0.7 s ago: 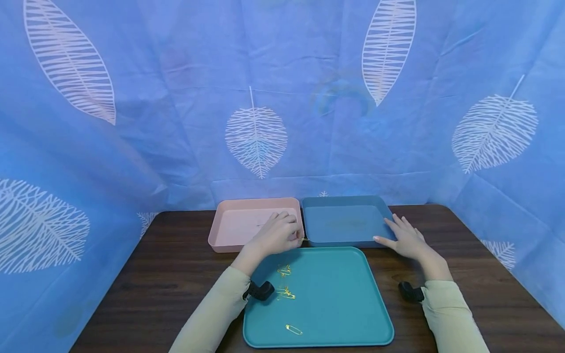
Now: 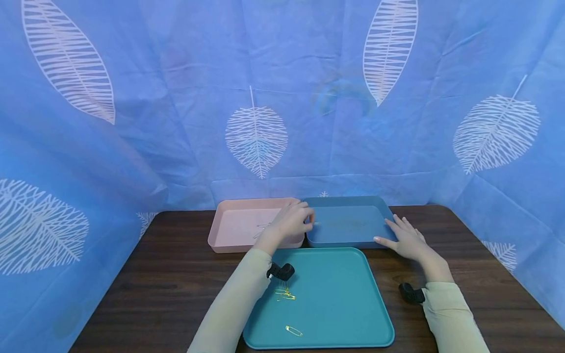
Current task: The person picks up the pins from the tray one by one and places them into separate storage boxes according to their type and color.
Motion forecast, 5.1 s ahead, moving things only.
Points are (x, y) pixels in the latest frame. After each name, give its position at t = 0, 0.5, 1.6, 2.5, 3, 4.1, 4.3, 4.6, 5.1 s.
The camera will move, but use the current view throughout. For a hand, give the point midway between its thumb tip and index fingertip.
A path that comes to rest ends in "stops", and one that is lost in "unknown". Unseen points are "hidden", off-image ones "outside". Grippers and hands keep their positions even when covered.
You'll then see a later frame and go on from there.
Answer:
gold safety pin: (316, 225) (320, 214) (327, 207) (319, 225) stops
left hand: (317, 224) (322, 211) (330, 207) (325, 208) (317, 212) (291, 242) (289, 248) (290, 260) (287, 267)

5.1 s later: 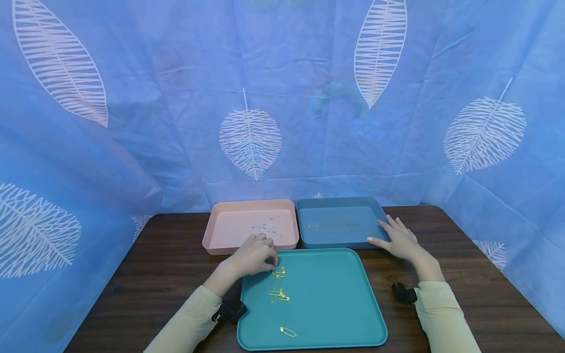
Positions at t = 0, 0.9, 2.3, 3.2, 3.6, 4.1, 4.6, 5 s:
gold safety pin: (276, 273) (276, 270) (299, 240) (320, 222) (323, 218) (320, 216) stops
left hand: (282, 268) (279, 269) (297, 241) (319, 223) (323, 220) (321, 218) stops

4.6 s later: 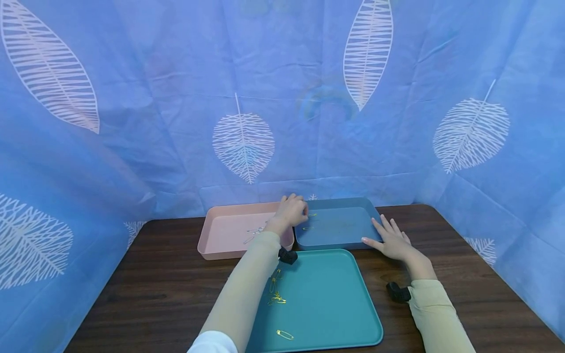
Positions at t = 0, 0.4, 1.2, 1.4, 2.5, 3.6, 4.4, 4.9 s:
left hand: (313, 217) (313, 217) (311, 217) (310, 219) (291, 245) (276, 276) stops

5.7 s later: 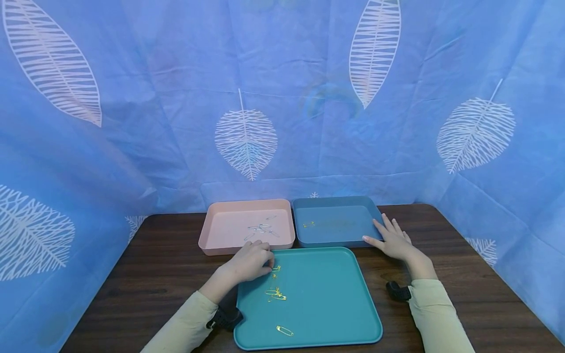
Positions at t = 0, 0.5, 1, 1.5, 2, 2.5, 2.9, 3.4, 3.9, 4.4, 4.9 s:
gold safety pin: (275, 273) (274, 272) (279, 260) (296, 245) (311, 231) (324, 225) (328, 223) (324, 220) (315, 218) hidden hidden
left hand: (278, 270) (277, 271) (285, 260) (296, 244) (313, 231) (327, 226) (330, 224) (327, 220) (323, 212) (320, 210) (318, 210)

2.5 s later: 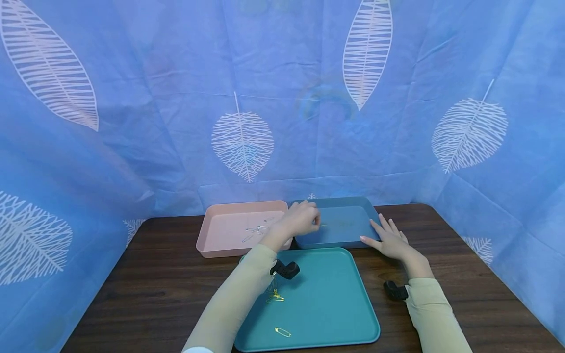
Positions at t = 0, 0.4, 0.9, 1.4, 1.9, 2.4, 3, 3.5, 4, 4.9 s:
left hand: (324, 226) (327, 225) (324, 221) (320, 213) (317, 211) (315, 211) (312, 214) (305, 222) (294, 237) (284, 265)

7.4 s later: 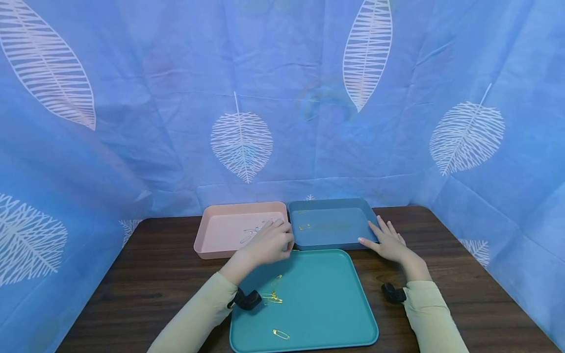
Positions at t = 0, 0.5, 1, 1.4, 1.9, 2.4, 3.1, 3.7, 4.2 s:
gold safety pin: (294, 250) (306, 236) (313, 227) (314, 222) (312, 218) (310, 215) hidden hidden hidden
left hand: (295, 250) (307, 237) (316, 228) (316, 224) (316, 218) (313, 216) (313, 211) (311, 210) (306, 213)

